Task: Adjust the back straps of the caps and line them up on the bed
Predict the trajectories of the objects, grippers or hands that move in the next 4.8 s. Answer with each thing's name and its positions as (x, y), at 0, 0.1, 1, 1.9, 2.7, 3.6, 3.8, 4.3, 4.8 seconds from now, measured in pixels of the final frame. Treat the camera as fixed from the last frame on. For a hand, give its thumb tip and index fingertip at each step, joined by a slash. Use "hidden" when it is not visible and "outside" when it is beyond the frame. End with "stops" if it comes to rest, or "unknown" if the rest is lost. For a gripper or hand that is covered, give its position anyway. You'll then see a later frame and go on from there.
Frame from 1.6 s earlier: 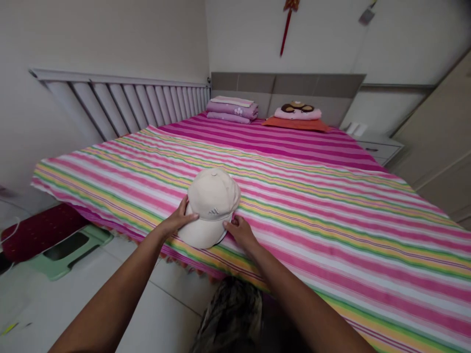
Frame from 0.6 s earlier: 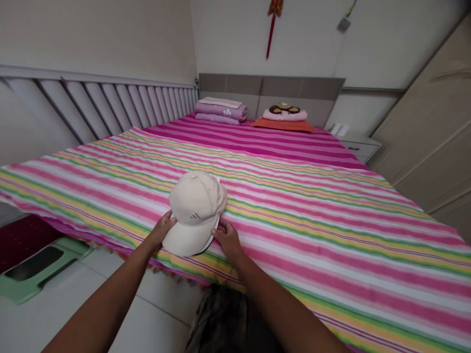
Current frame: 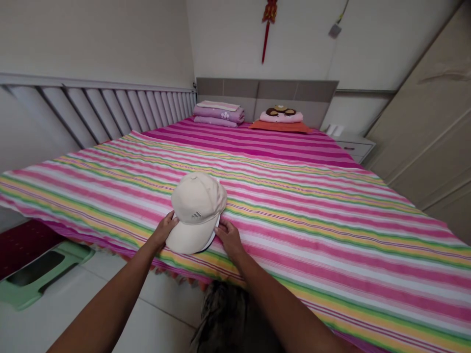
beige baseball cap: (197, 211) (197, 210) (197, 210) (197, 210) (197, 210) (197, 210) (197, 211) (200, 203) (270, 271)
left hand: (181, 217)/(182, 210) (181, 217)/(182, 210) (233, 314)/(234, 320) (241, 223)/(245, 259) (190, 253)/(194, 256) (179, 247)/(175, 255) (178, 247)/(175, 251) (185, 247)/(181, 241) (233, 309)/(240, 293)
right hand: (215, 227)/(216, 220) (216, 226)/(216, 220) (255, 329)/(257, 342) (357, 246)/(319, 256) (254, 283)/(251, 292) (253, 306)/(250, 311) (253, 308)/(249, 313) (250, 305)/(247, 306) (312, 269)/(292, 240)

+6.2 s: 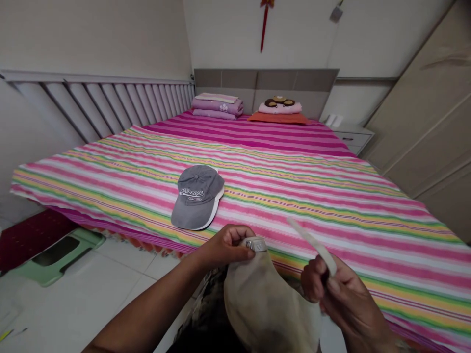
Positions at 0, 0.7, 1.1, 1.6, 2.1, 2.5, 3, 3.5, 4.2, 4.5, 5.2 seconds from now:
beige baseball cap: (269, 306) (272, 303) (271, 306) (268, 307) (265, 305) (257, 285) (257, 293) (255, 295) (254, 301) stops
left hand: (257, 256)/(255, 250) (275, 259)/(272, 249) (276, 264)/(277, 250) (260, 262)/(276, 249) (269, 260)/(269, 246) (252, 223)/(252, 219) (262, 230)/(266, 229) (267, 236)/(268, 231) (269, 248)/(271, 236) (275, 259)/(277, 244) (271, 255)/(272, 240)
right hand: (332, 277)/(321, 277) (277, 256)/(278, 257) (280, 247)/(282, 261) (270, 255)/(272, 258) (284, 238)/(277, 255) (323, 241)/(318, 246) (299, 250)/(305, 268) (288, 249)/(295, 267) (281, 248)/(285, 266) (282, 249)/(283, 266) (284, 251)/(280, 262)

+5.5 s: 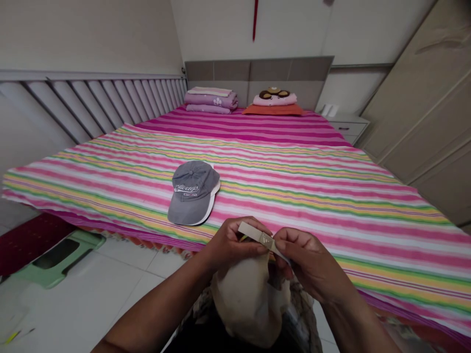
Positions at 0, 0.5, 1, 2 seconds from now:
beige baseball cap: (248, 296) (251, 294) (254, 296) (263, 302)
left hand: (267, 252)/(269, 237) (264, 246)/(267, 232) (269, 251)/(273, 235) (272, 256)/(264, 258)
right hand: (273, 240)/(275, 251) (273, 239)/(272, 248) (276, 246)/(281, 242) (277, 247)/(287, 250)

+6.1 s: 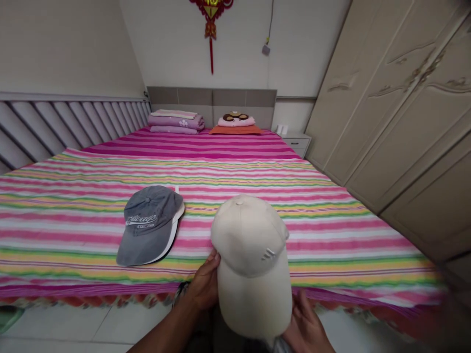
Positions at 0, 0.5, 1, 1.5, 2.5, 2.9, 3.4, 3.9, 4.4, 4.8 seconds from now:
beige baseball cap: (251, 261) (293, 228) (312, 210) (311, 214) stops
gray baseball cap with white lettering: (149, 224) (149, 224) (149, 224) (149, 224) (149, 224) (149, 220) (189, 229) (241, 265) (235, 285) (228, 294)
left hand: (223, 257)/(224, 250) (232, 273)/(236, 265) (221, 295)/(226, 284) (210, 283)/(214, 274) (133, 267)/(131, 270) (127, 254)/(122, 256) (186, 289)/(187, 268) (198, 278)/(206, 276) (168, 273)/(214, 263) (166, 283)/(217, 276)
right hand: (294, 288)/(275, 289) (321, 258)/(318, 247) (336, 231)/(334, 222) (334, 244)/(334, 239) (258, 272)/(259, 272) (249, 280)/(249, 282) (243, 255)/(225, 262) (259, 256)/(260, 261) (260, 263)/(267, 266) (262, 257)/(258, 264)

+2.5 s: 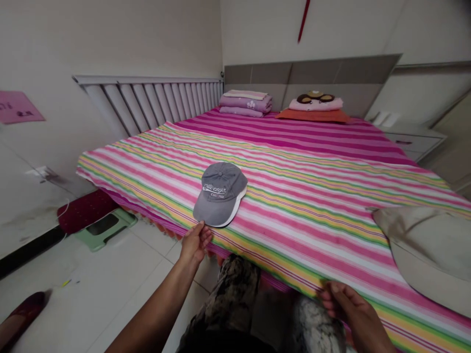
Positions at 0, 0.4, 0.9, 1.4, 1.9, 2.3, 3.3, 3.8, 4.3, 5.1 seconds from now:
gray baseball cap with white lettering: (220, 193) (220, 190) (257, 210) (308, 269) (304, 288) (298, 293) (313, 334) (309, 346) (306, 343) (301, 344)
left hand: (204, 222)/(203, 224) (203, 211)/(201, 212) (253, 264)/(252, 245) (259, 259)/(265, 260) (246, 245)/(283, 254) (244, 253)/(290, 270) (291, 266)/(297, 264) (310, 280)/(313, 279) (310, 275)/(307, 276) (308, 275)/(305, 270)
right hand: (326, 285)/(323, 285) (312, 288)/(308, 289) (325, 263)/(294, 259) (346, 274)/(345, 280) (350, 284)/(359, 291) (363, 282)/(349, 285) (423, 351)/(368, 317) (393, 318)/(366, 314) (346, 289)/(339, 292) (318, 276)/(318, 290)

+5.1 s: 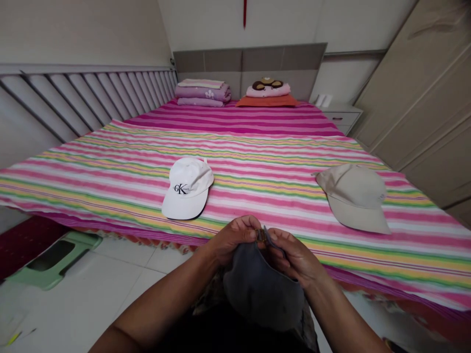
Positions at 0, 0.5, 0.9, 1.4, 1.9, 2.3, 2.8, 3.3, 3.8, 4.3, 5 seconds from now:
left hand: (259, 233)/(259, 231) (258, 234)/(258, 229) (261, 234)/(258, 230) (257, 236)/(256, 232) (261, 237)/(257, 233) (256, 235)/(252, 231) (259, 232)/(254, 242) (257, 236)/(253, 246) (266, 253)/(266, 241) (267, 255)/(268, 244) (267, 252)/(269, 247)
right hand: (269, 233)/(272, 244) (266, 236)/(267, 245) (267, 232)/(270, 244) (267, 241)/(266, 233) (263, 236)/(270, 233) (263, 239)/(266, 231) (259, 245)/(258, 236) (261, 245)/(259, 238) (275, 233)/(276, 241) (276, 235)/(276, 237) (269, 239)/(271, 242)

